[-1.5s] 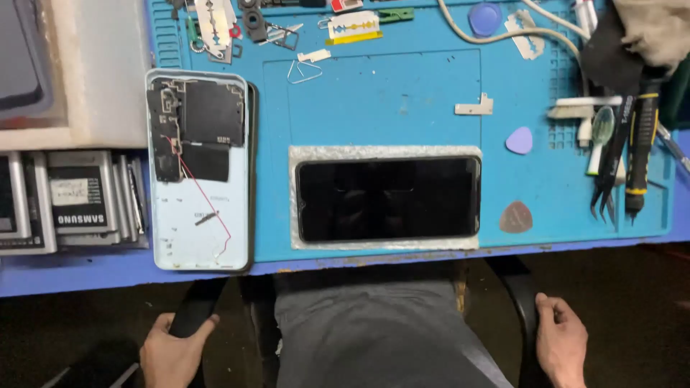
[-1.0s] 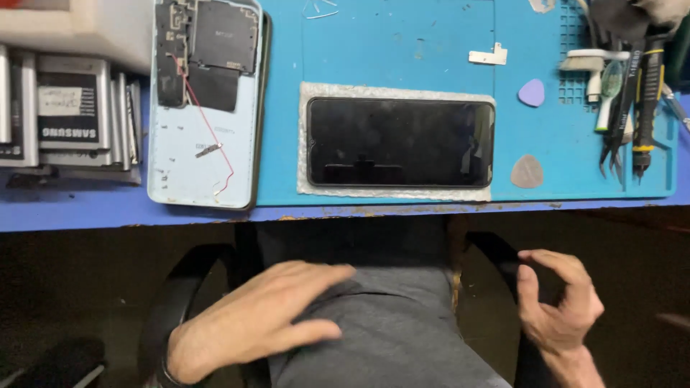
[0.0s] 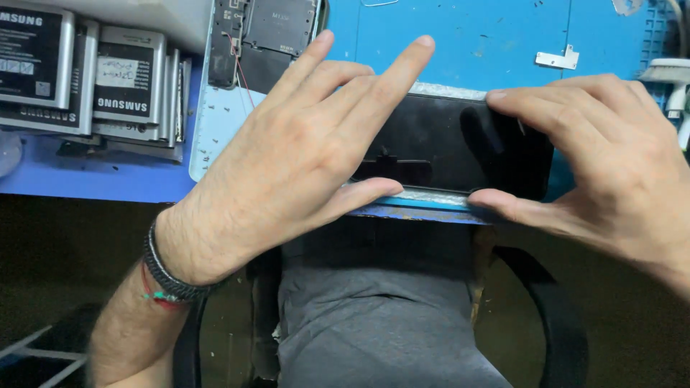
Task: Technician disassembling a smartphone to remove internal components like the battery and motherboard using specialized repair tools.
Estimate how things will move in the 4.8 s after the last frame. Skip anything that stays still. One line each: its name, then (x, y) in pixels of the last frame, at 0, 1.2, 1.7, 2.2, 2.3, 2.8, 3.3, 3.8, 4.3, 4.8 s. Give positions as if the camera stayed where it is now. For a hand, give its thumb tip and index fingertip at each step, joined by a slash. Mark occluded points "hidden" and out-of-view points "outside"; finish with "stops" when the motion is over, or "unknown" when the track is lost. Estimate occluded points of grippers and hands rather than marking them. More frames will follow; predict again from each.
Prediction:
smartphone with exposed internals: (453, 144) (460, 158) (454, 141) (451, 143) (446, 141) (445, 140) (443, 140) (440, 139) (449, 144) (479, 166)
small orange flex cable with button: hidden (476, 175) (424, 175) stops
left hand: (399, 194)/(421, 45) (402, 227)/(348, 31) (386, 211)/(400, 59) (352, 186)/(362, 94) (346, 141)/(323, 141) (336, 182)/(330, 168) (340, 119)/(319, 170) (359, 119)/(338, 148) (341, 98)/(326, 116) (369, 180)/(359, 183)
right hand: (471, 192)/(499, 100) (543, 190)/(551, 155) (505, 180)/(489, 159) (490, 208)/(477, 181) (483, 209)/(472, 179) (448, 185)/(445, 170) (445, 189)/(436, 167) (445, 181)/(433, 165) (445, 180)/(432, 164) (437, 144)/(447, 123)

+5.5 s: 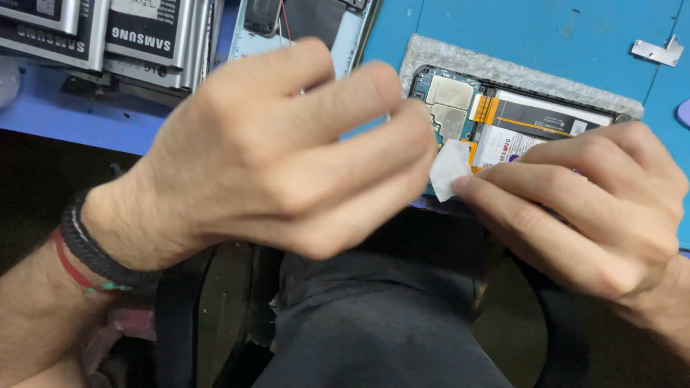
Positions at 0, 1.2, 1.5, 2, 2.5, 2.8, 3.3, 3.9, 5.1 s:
smartphone with exposed internals: (515, 131) (532, 139) (533, 141) (536, 143) (546, 138) stops
white tape strip: (450, 169) (469, 191) (471, 199) (470, 258) (507, 231) (533, 218) (566, 214) (543, 154) (514, 156)
left hand: (417, 129)/(371, 157) (418, 185)/(472, 67) (419, 183)/(473, 70) (415, 176)/(512, 42) (470, 162)/(462, 154) (523, 154)/(509, 163) (577, 179)/(554, 177) (498, 137)/(529, 139) (494, 114)/(505, 141)
right hand: (487, 193)/(464, 176) (494, 233)/(477, 218) (488, 243)/(469, 227) (477, 299)/(468, 301) (558, 307)/(516, 262) (597, 278)/(549, 245) (572, 227)/(586, 193) (520, 187)/(538, 180) (521, 195)/(524, 177)

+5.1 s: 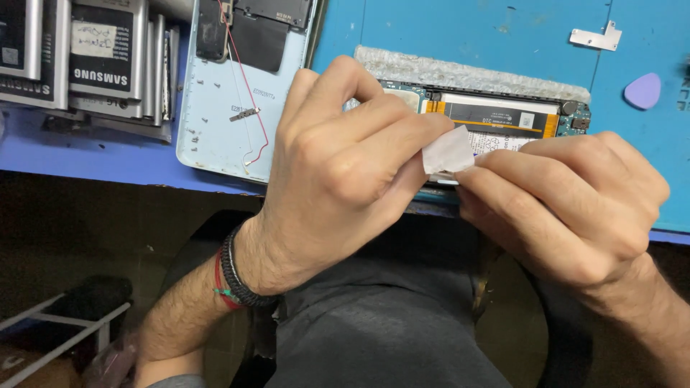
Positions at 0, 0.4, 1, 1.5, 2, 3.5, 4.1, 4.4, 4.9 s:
white tape strip: (448, 152) (443, 179) (417, 195) (428, 204) (431, 215) (472, 313) (452, 288) (442, 276) (483, 267)
left hand: (427, 114)/(440, 138) (427, 137)/(454, 142) (440, 155)/(433, 159) (428, 154)/(425, 169) (424, 163)/(417, 198) (460, 325)/(467, 317) (456, 250)/(466, 254) (450, 248)/(457, 245) (455, 277)/(460, 256)
right hand: (470, 189)/(475, 171) (492, 170)/(480, 156) (452, 166)/(451, 166) (450, 163)/(451, 171) (446, 170)/(446, 178) (451, 138)/(452, 144) (483, 294)/(477, 259) (445, 313)/(445, 277) (509, 263)/(528, 249)

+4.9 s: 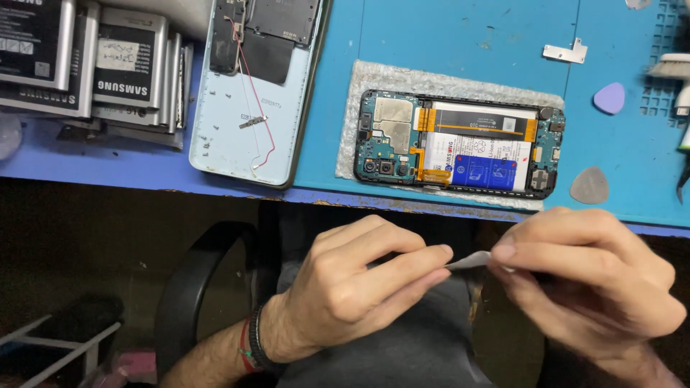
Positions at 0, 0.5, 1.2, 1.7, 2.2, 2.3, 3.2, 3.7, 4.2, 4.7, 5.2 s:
white tape strip: (469, 261) (477, 266) hidden hidden (423, 294) (423, 295) (400, 281) hidden hidden hidden hidden
left hand: (444, 270)/(448, 250) (423, 288)/(444, 286) (450, 338)/(447, 347) (427, 318)/(453, 312) (417, 295)/(416, 282) (414, 299)/(409, 288) (393, 285)/(373, 276) (363, 299)/(367, 296) (382, 284)/(389, 277) (358, 265)/(348, 257) (431, 194)/(366, 112)
right hand: (493, 258)/(509, 244) (485, 267)/(514, 235) (443, 289)/(447, 275) (434, 306)/(427, 288) (425, 306)/(429, 290) (425, 315)/(425, 277) (395, 296)/(405, 271) unknown

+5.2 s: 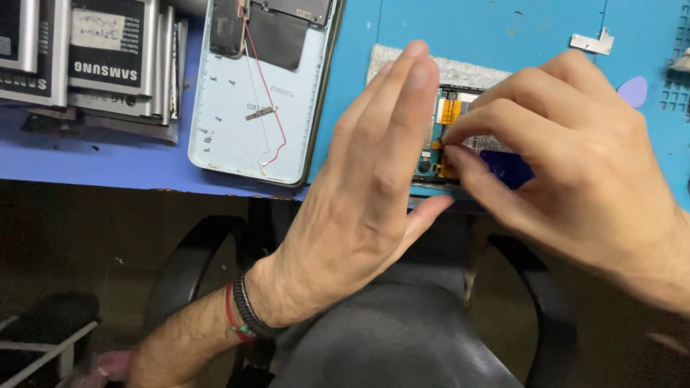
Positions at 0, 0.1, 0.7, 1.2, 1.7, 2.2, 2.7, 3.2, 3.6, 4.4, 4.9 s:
left hand: (456, 181)/(424, 89) (451, 174)/(426, 98) (431, 170)/(419, 107) (419, 171)/(424, 109) (429, 149)/(426, 101) (417, 157)/(428, 100) (424, 153)/(425, 100) (423, 167)/(425, 101) (418, 169)/(420, 103) (448, 177)/(422, 103) (447, 183)/(431, 103)
right hand: (455, 137)/(459, 136) (450, 134)/(448, 130) (472, 124)/(460, 144) (462, 134)/(448, 142) (446, 145)/(461, 173) (469, 144)/(448, 118) (444, 146)/(435, 130) (462, 149)/(458, 151) (447, 154)/(442, 136) (450, 168)/(449, 148) (492, 167)/(544, 105)

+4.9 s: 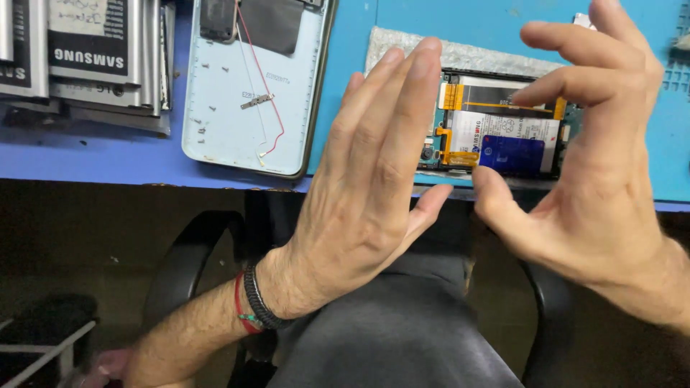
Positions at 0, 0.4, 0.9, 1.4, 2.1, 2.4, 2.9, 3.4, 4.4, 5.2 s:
small orange flex cable with button: (461, 158) (461, 158) (461, 158) (461, 158) (485, 176) (434, 141) (308, 53) (303, 62) (282, 87) (282, 87)
left hand: (442, 173)/(425, 88) (438, 142)/(417, 84) (450, 157)/(416, 84) (445, 174)/(433, 91) (458, 173)/(471, 172) (493, 207)/(500, 160) (285, 55)/(292, 67) (291, 78)/(282, 31) (425, 176)/(407, 57) (412, 179)/(388, 5)
right hand: (488, 154)/(541, 88) (440, 141)/(474, 58) (437, 136)/(443, 69) unknown

